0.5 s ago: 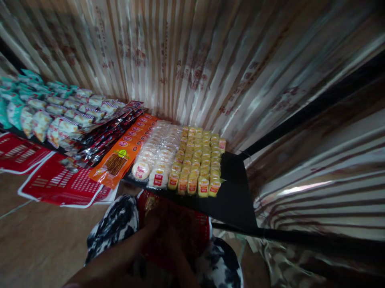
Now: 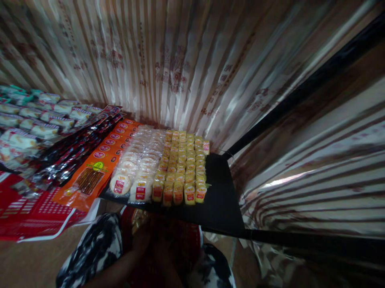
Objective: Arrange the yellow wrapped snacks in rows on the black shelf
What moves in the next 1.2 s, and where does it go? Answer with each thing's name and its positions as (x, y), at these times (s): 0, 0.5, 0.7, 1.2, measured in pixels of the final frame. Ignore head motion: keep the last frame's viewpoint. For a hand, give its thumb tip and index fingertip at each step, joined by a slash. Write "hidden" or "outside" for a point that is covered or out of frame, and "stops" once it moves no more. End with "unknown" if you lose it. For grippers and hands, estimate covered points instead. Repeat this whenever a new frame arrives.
yellow wrapped snack with red label: hidden hidden (163, 241) (170, 263)
right hand: (151, 230)/(150, 223) (160, 244)/(159, 234) (166, 253)/(165, 240) (183, 280)/(183, 251)

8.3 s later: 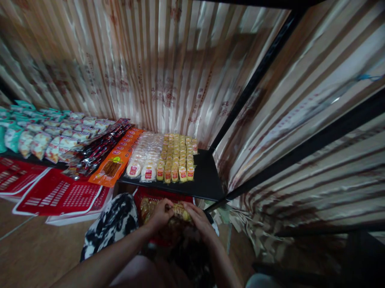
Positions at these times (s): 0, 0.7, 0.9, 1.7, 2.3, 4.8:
yellow wrapped snack with red label: (180, 212) (191, 199) (197, 194) (204, 183) (211, 169) (196, 150)
left hand: (171, 212)/(173, 208) (188, 195)/(184, 197) (194, 186)/(190, 189) (202, 183)/(198, 171) (208, 177)/(207, 167) unknown
right hand: (185, 204)/(180, 204) (199, 194)/(194, 192) (199, 198)/(197, 190) (211, 189)/(215, 185) (215, 169)/(217, 167) unknown

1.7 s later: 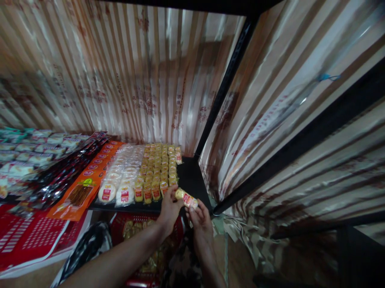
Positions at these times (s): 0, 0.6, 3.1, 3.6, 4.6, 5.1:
yellow wrapped snack with red label: (186, 198) (194, 180) (179, 159) stops
left hand: (182, 201)/(178, 186) (188, 193)/(188, 181) unknown
right hand: (193, 207)/(198, 199) (196, 182)/(199, 177) unknown

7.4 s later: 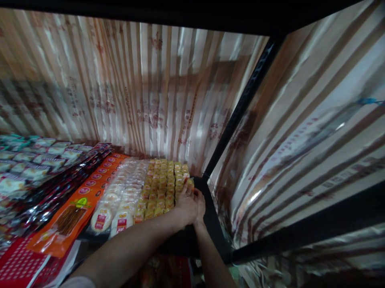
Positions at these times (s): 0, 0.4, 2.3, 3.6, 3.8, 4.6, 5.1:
left hand: (196, 201)/(202, 197) (202, 196)/(203, 189) outside unknown

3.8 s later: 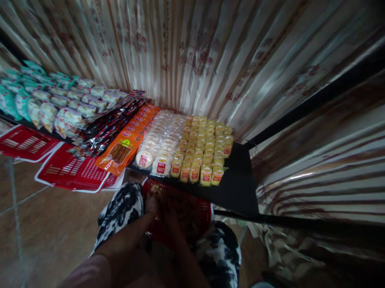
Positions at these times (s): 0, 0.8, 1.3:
left hand: (157, 199)/(158, 196) (155, 195)/(159, 196) (170, 204)/(173, 202)
right hand: (164, 207)/(161, 203) (169, 204)/(167, 198) (174, 220)/(179, 208)

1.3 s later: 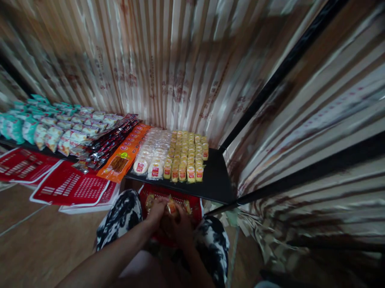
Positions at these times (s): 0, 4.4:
yellow wrapped snack with red label: (171, 208) (206, 158)
left hand: (165, 203)/(168, 201) (200, 224)/(204, 215)
right hand: (170, 213)/(173, 204) (196, 209)/(194, 200)

